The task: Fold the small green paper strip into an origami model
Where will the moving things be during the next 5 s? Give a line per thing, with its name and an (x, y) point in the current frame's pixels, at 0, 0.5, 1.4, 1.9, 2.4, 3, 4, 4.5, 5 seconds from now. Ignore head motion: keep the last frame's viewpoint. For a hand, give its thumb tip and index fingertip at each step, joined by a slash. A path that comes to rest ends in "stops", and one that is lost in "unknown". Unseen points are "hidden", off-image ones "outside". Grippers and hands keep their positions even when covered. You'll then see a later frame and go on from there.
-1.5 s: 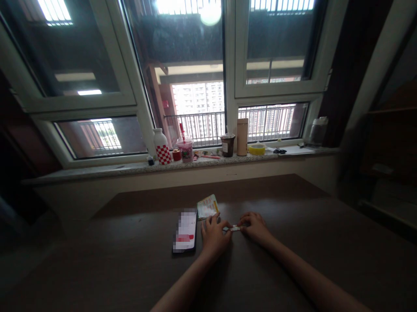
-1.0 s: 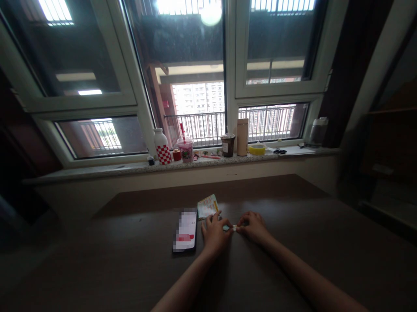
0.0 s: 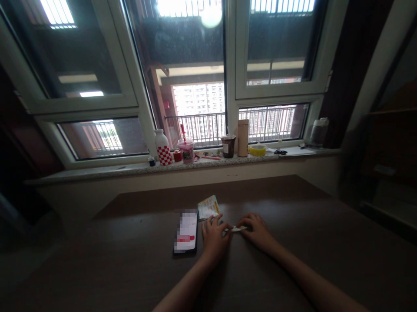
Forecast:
small green folded origami paper: (236, 229) (234, 228) (232, 221) (233, 223) stops

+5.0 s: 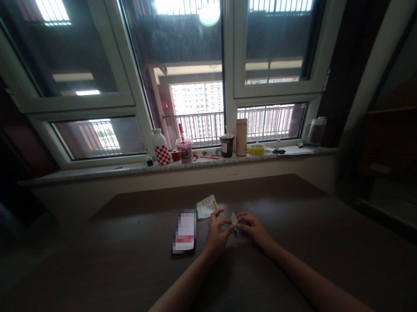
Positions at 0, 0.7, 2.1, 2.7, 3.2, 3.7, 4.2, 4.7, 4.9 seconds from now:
small green folded origami paper: (234, 222) (233, 222) (234, 217) (235, 220) (235, 223) (234, 225) (235, 226) (235, 229) (235, 232)

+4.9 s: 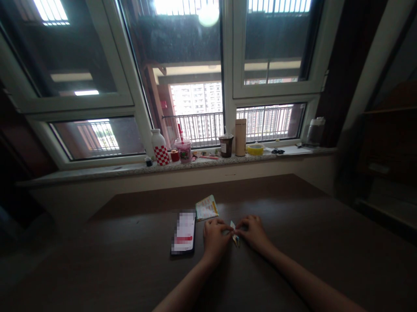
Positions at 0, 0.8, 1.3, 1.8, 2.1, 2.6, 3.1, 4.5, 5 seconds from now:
left hand: (234, 230)/(233, 229) (233, 232)/(232, 223) (230, 229)/(226, 230) (233, 234)/(233, 230) (235, 236)/(234, 235) (235, 233)/(235, 227) (235, 232)/(234, 227) (235, 232)/(236, 225) (236, 233)/(233, 221)

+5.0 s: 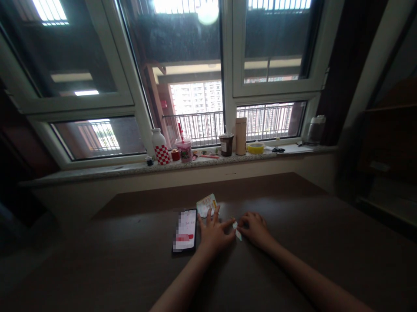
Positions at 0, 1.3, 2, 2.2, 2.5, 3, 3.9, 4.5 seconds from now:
left hand: (237, 231)/(234, 219) (236, 231)/(232, 217) (233, 232)/(233, 225) stops

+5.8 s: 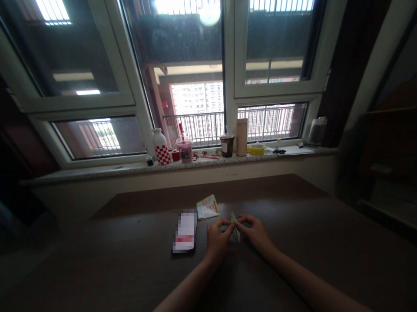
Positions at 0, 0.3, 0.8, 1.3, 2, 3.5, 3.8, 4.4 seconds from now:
left hand: (234, 223)/(234, 226) (234, 223)/(233, 227) (233, 225)/(229, 225) (228, 231)/(229, 224) (232, 225)/(228, 221) stops

